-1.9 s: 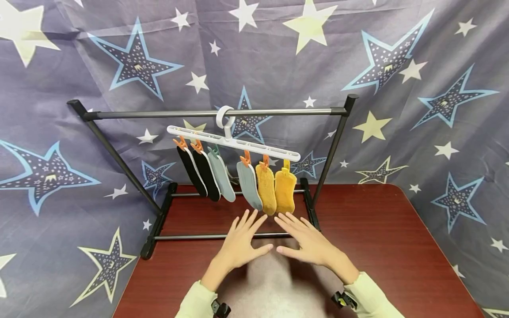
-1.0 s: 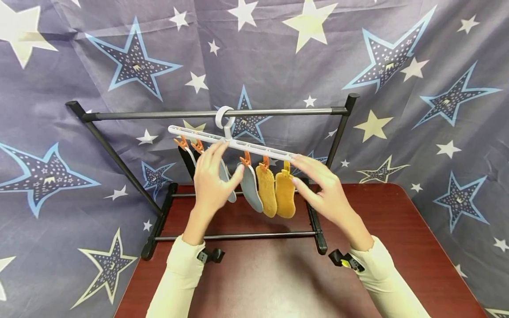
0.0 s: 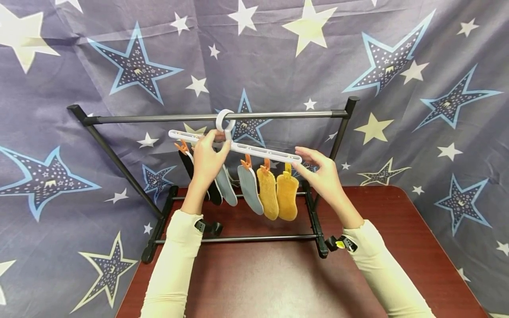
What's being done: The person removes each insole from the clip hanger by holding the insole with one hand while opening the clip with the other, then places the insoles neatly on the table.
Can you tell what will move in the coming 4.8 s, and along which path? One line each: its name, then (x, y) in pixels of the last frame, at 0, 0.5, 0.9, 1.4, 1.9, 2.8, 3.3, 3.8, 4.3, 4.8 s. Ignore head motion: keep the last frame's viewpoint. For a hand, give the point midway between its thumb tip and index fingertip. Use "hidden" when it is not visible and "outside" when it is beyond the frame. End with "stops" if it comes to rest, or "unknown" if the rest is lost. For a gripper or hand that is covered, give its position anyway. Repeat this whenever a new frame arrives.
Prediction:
white clip hanger: (234, 147) (237, 146) (245, 145) (250, 145) stops
yellow insole: (287, 196) (287, 196) (287, 196) (287, 196) (287, 196) (287, 196) (287, 196) (287, 196) (287, 196) (310, 193)
left hand: (222, 138) (226, 137) (235, 136) (242, 136) (242, 136) (242, 137) (242, 137) (242, 139) (286, 164) (299, 167)
right hand: (287, 156) (294, 150) (303, 146) (308, 146) (309, 146) (313, 154) (305, 157) (304, 160) (305, 165) (303, 175)

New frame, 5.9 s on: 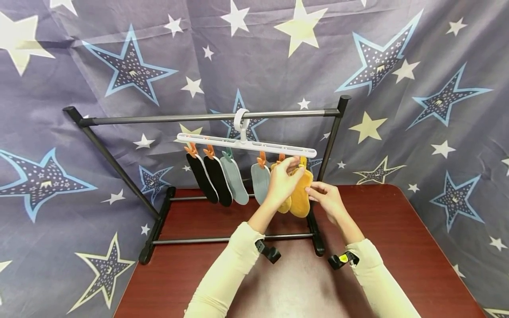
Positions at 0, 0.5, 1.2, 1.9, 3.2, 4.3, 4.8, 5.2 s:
yellow insole: (301, 193) (302, 197) (303, 197) (308, 199) (308, 200) stops

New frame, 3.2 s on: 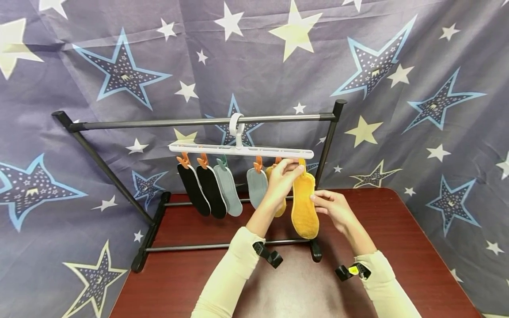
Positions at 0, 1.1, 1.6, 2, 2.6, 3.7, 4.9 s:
yellow insole: (304, 206) (303, 207) (303, 208) (302, 209) (303, 210) (307, 215) (323, 205)
right hand: (303, 195) (302, 197) (301, 197) (301, 198) (302, 199) (306, 204) (323, 194)

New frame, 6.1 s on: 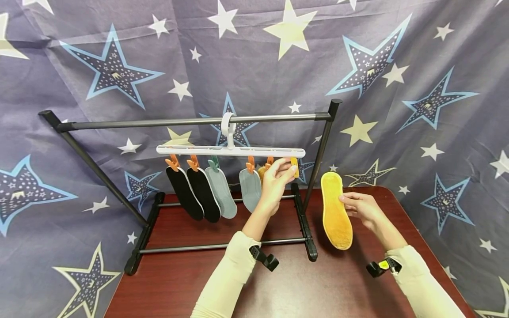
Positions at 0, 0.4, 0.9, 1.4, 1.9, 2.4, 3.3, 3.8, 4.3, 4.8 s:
yellow insole: (336, 211) (334, 218) (332, 224) (331, 229) (328, 231) (328, 233) (327, 236) stops
right hand: (332, 197) (327, 202) (322, 210) (320, 213) (318, 215) (317, 217) (318, 221) stops

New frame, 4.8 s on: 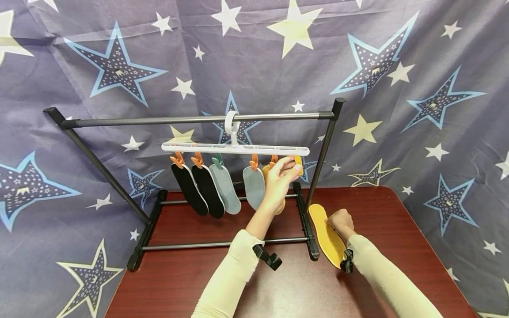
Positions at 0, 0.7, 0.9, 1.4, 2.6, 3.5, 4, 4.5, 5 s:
yellow insole: (281, 207) (281, 207) (281, 207) (281, 207) (281, 207) (281, 207) (285, 190) stops
left hand: (291, 162) (292, 162) (293, 162) (293, 162) (278, 162) (266, 163) (270, 159) stops
right hand: (320, 221) (321, 222) (321, 222) (320, 222) (312, 200) (295, 186) (285, 183) (280, 183) (280, 186)

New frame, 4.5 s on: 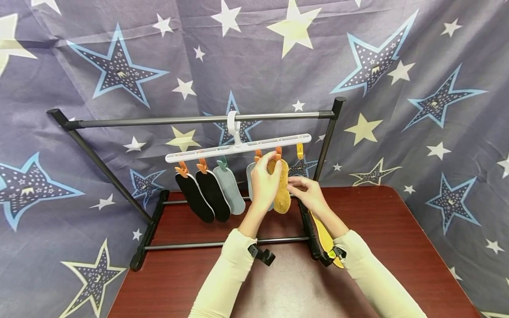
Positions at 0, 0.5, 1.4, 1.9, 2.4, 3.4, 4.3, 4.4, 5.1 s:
yellow insole: (282, 187) (283, 189) (288, 197) stops
right hand: (281, 182) (280, 185) (288, 189) stops

